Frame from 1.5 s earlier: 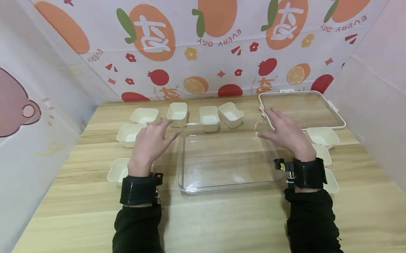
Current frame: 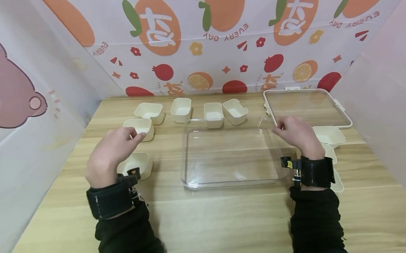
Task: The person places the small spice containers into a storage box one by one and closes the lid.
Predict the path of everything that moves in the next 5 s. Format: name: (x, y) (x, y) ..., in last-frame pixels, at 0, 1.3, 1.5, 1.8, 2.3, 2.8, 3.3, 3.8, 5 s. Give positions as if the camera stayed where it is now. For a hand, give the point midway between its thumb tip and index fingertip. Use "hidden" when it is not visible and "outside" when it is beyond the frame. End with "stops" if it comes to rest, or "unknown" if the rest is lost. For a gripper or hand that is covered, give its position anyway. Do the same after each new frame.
small cream spice container: (138, 164) (138, 166) (143, 160) (144, 158) (144, 158) (141, 148) (152, 132) (183, 128) (204, 127)
left hand: (130, 140) (114, 159) (116, 158) (117, 157) (117, 157) (112, 144) (120, 129) (154, 122) (176, 119)
right hand: (266, 131) (268, 142) stops

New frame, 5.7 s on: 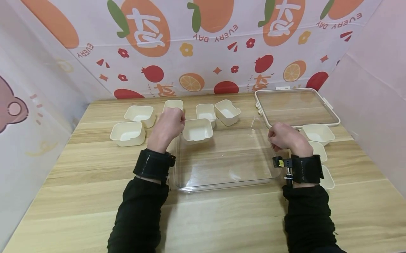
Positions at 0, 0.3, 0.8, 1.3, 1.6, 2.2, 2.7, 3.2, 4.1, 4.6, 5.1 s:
left hand: (168, 124) (168, 122) (172, 122) (169, 122) (167, 122) (166, 123) (165, 124) (158, 123) (139, 133) (116, 118) (106, 128)

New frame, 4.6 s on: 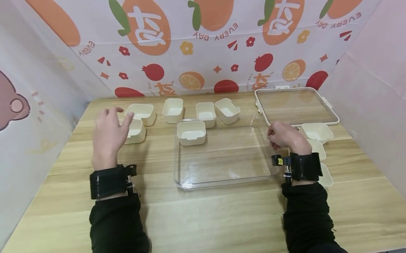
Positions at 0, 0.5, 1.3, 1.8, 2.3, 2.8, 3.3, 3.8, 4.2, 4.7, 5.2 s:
small cream spice container: (134, 131) (134, 131) (131, 132) (131, 129) (129, 127) (131, 132) (130, 132) (133, 115) (149, 111) (164, 108) (184, 105)
left hand: (117, 115) (106, 125) (110, 132) (111, 132) (113, 131) (112, 132) (112, 132) (117, 119) (134, 115) (146, 111) (164, 107)

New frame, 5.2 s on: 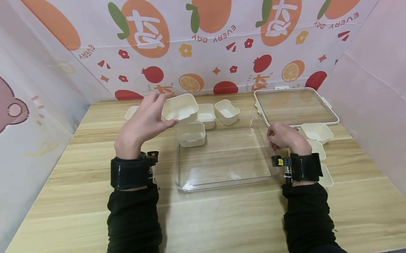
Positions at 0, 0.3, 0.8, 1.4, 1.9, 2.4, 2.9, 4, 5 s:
small cream spice container: (180, 110) (190, 109) (205, 110) (217, 111) (224, 114) (226, 119) (226, 123) (220, 131) (219, 131)
left hand: (163, 109) (174, 109) (189, 109) (201, 110) (207, 113) (211, 117) (210, 120) (205, 128) (200, 134)

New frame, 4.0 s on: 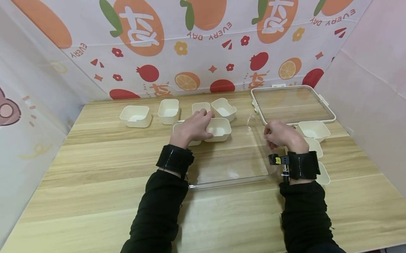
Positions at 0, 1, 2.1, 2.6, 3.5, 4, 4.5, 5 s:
left hand: (201, 127) (196, 133) (196, 135) (199, 130) (180, 116) (169, 115) (158, 113) (148, 112)

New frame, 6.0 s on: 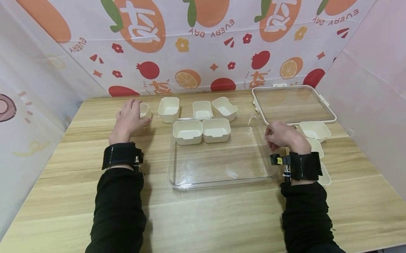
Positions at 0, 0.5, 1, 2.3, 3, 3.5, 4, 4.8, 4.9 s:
small cream spice container: (138, 112) (139, 111) (138, 114) (139, 117) (141, 111) (146, 93) (161, 86) (191, 84) (195, 84)
left hand: (134, 108) (131, 110) (128, 112) (126, 121) (127, 112) (131, 97) (142, 93) (167, 90) (171, 89)

